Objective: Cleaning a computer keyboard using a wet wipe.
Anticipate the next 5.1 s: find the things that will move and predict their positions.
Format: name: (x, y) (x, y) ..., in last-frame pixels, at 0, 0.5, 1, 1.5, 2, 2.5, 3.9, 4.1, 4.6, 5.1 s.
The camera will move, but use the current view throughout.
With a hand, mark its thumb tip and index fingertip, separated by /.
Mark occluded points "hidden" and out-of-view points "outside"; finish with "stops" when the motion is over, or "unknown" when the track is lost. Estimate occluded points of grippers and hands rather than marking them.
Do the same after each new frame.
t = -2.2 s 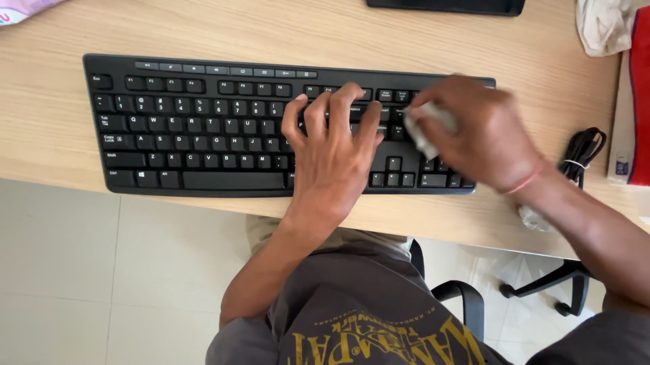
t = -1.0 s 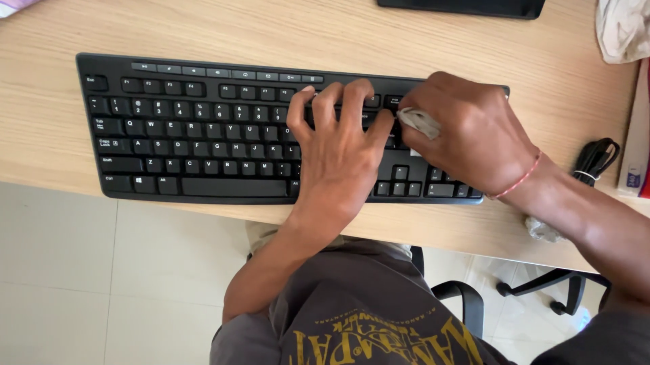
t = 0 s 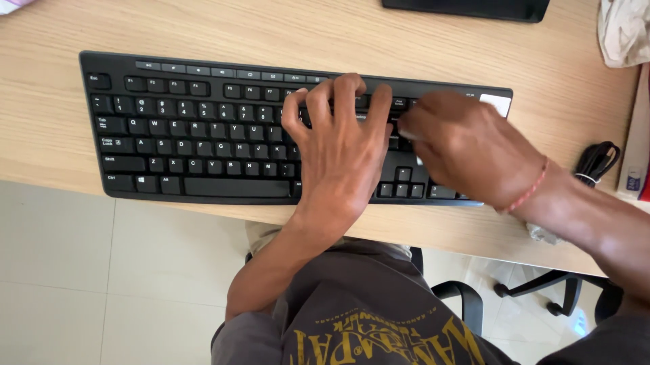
white wet wipe: (408, 134) (402, 128) (423, 133) (456, 118) (429, 129) (418, 138) (416, 160) (419, 144) (412, 163) (422, 150)
left hand: (381, 122)/(382, 93) (380, 125)/(381, 86) (380, 128)/(378, 90) (408, 144)/(407, 118) (412, 154)/(407, 118) (410, 157)/(395, 84) (403, 160)/(395, 87) stops
right hand: (417, 127)/(406, 126) (414, 132)/(409, 125) (417, 135)/(408, 129) (448, 123)/(444, 101) (441, 130)/(424, 105) (438, 132)/(422, 120) (436, 154)/(426, 150) (437, 132)/(424, 128) (442, 143)/(420, 145) (435, 145)/(431, 142)

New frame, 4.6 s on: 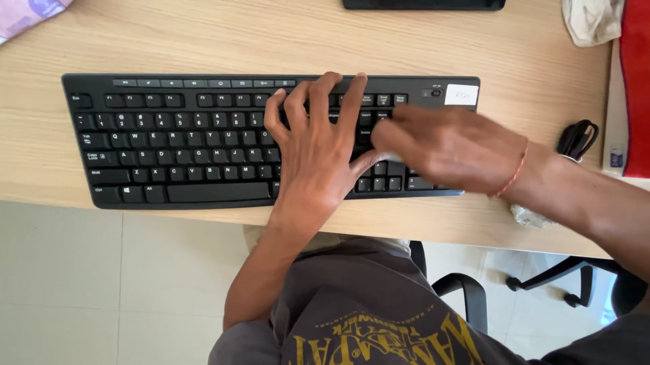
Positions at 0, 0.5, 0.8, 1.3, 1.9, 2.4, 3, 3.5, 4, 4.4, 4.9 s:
white wet wipe: (387, 156) (395, 143) (400, 135) (454, 141) (459, 136) (430, 88) (439, 71) (421, 94) (399, 100) (404, 90) (405, 89)
left hand: (381, 154)/(361, 79) (382, 156)/(363, 81) (384, 157)/(363, 81) (395, 145)/(388, 101) (425, 173)/(415, 153) (393, 153)/(368, 90) stops
right hand: (415, 135)/(392, 138) (407, 137)/(400, 135) (412, 123)/(396, 119) (449, 141)/(450, 109) (451, 147)/(448, 129) (417, 94)/(425, 71) (443, 76)/(418, 64) (422, 106)/(400, 89) (399, 111)/(385, 80) (398, 103)/(390, 72) (402, 94)/(392, 81)

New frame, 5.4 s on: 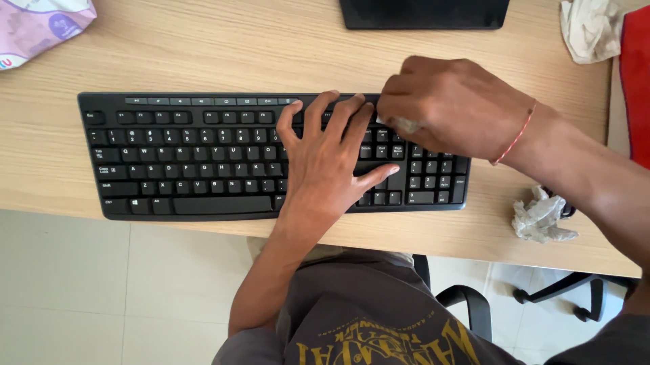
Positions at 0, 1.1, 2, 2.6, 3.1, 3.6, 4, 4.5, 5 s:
white wet wipe: (404, 125) (381, 133) (402, 112) (400, 117) (392, 111) (397, 94) (420, 110) (409, 140) (403, 189)
left hand: (394, 170)/(363, 109) (393, 172)/(347, 84) (394, 169)/(359, 94) (392, 168)/(359, 94) (391, 168)/(358, 94) (392, 167)/(368, 105) (393, 169)/(372, 108) (391, 170)/(368, 101) (383, 158)/(365, 99)
right hand: (399, 128)/(387, 112) (408, 128)/(379, 113) (398, 114)/(390, 101) (403, 125)/(390, 113) (396, 122)/(392, 111) (400, 104)/(392, 92) (426, 109)/(413, 110) (430, 144)/(409, 137) (423, 214)/(404, 201)

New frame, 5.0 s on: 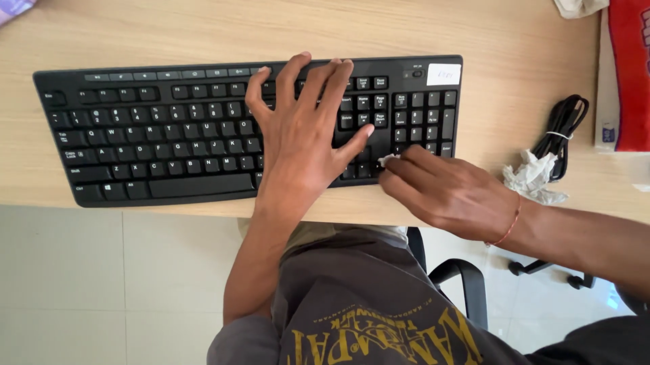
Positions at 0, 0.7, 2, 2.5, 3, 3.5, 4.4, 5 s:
white wet wipe: (389, 160) (377, 202) (380, 152) (389, 181) (409, 179) (364, 166) (364, 167) (350, 162)
left hand: (367, 129)/(344, 64) (367, 131)/(342, 67) (363, 128)/(336, 68) (368, 131)/(342, 70) (365, 181)/(350, 153) (362, 185)/(340, 144) (362, 180)/(325, 142) (359, 181)/(317, 146)
right hand: (411, 186)/(390, 172) (393, 202)/(386, 198) (369, 158)/(373, 137) (371, 182)/(385, 161) (411, 177)/(403, 164) (363, 169)/(353, 144) (365, 165)/(362, 148) (359, 159)/(354, 148)

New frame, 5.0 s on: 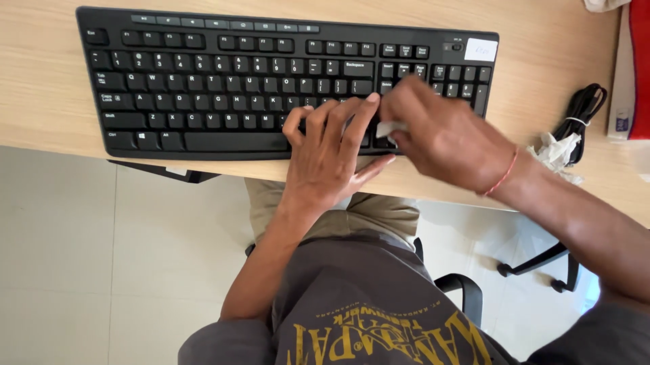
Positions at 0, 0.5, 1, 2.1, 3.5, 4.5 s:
white wet wipe: (389, 129) (385, 142) (380, 154) (361, 155) (339, 151) (464, 154)
left hand: (389, 153)/(367, 103) (386, 160)/(367, 103) (384, 161)/(368, 103) (381, 156)/(356, 124) (334, 157)/(273, 107) (346, 155)/(283, 112)
right hand: (396, 128)/(397, 114) (388, 156)/(390, 145) (390, 160)/(395, 150) (380, 149)/(372, 143) (352, 162)/(340, 144) (469, 155)/(474, 143)

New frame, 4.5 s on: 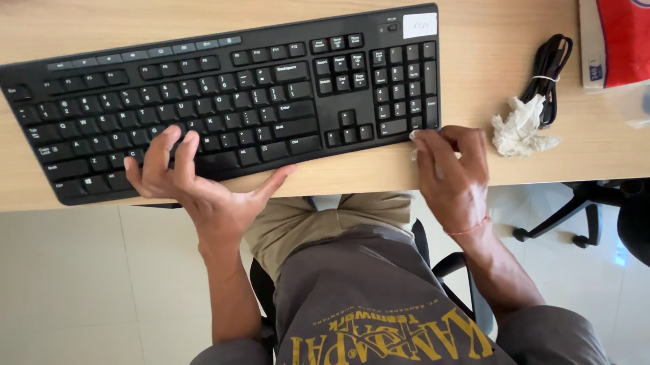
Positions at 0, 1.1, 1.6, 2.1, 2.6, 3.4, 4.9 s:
white wet wipe: (415, 144) (410, 152) (421, 137) (413, 138) (409, 121) (407, 119) (397, 96)
black computer keyboard: (232, 103) (232, 103) (232, 103) (232, 103) (232, 103) (232, 103) (215, 112)
left hand: (287, 166)/(191, 140) (295, 162)/(210, 132) (376, 152)/(363, 115) (375, 149)/(363, 116) (373, 151)/(360, 116) (373, 154)/(354, 117) (350, 168)/(355, 25)
right hand: (422, 143)/(422, 131) (417, 151)/(413, 140) (416, 124)/(421, 117) (407, 134)/(408, 116) (401, 113)/(424, 101) (395, 115)/(419, 103) (405, 102)/(402, 93)

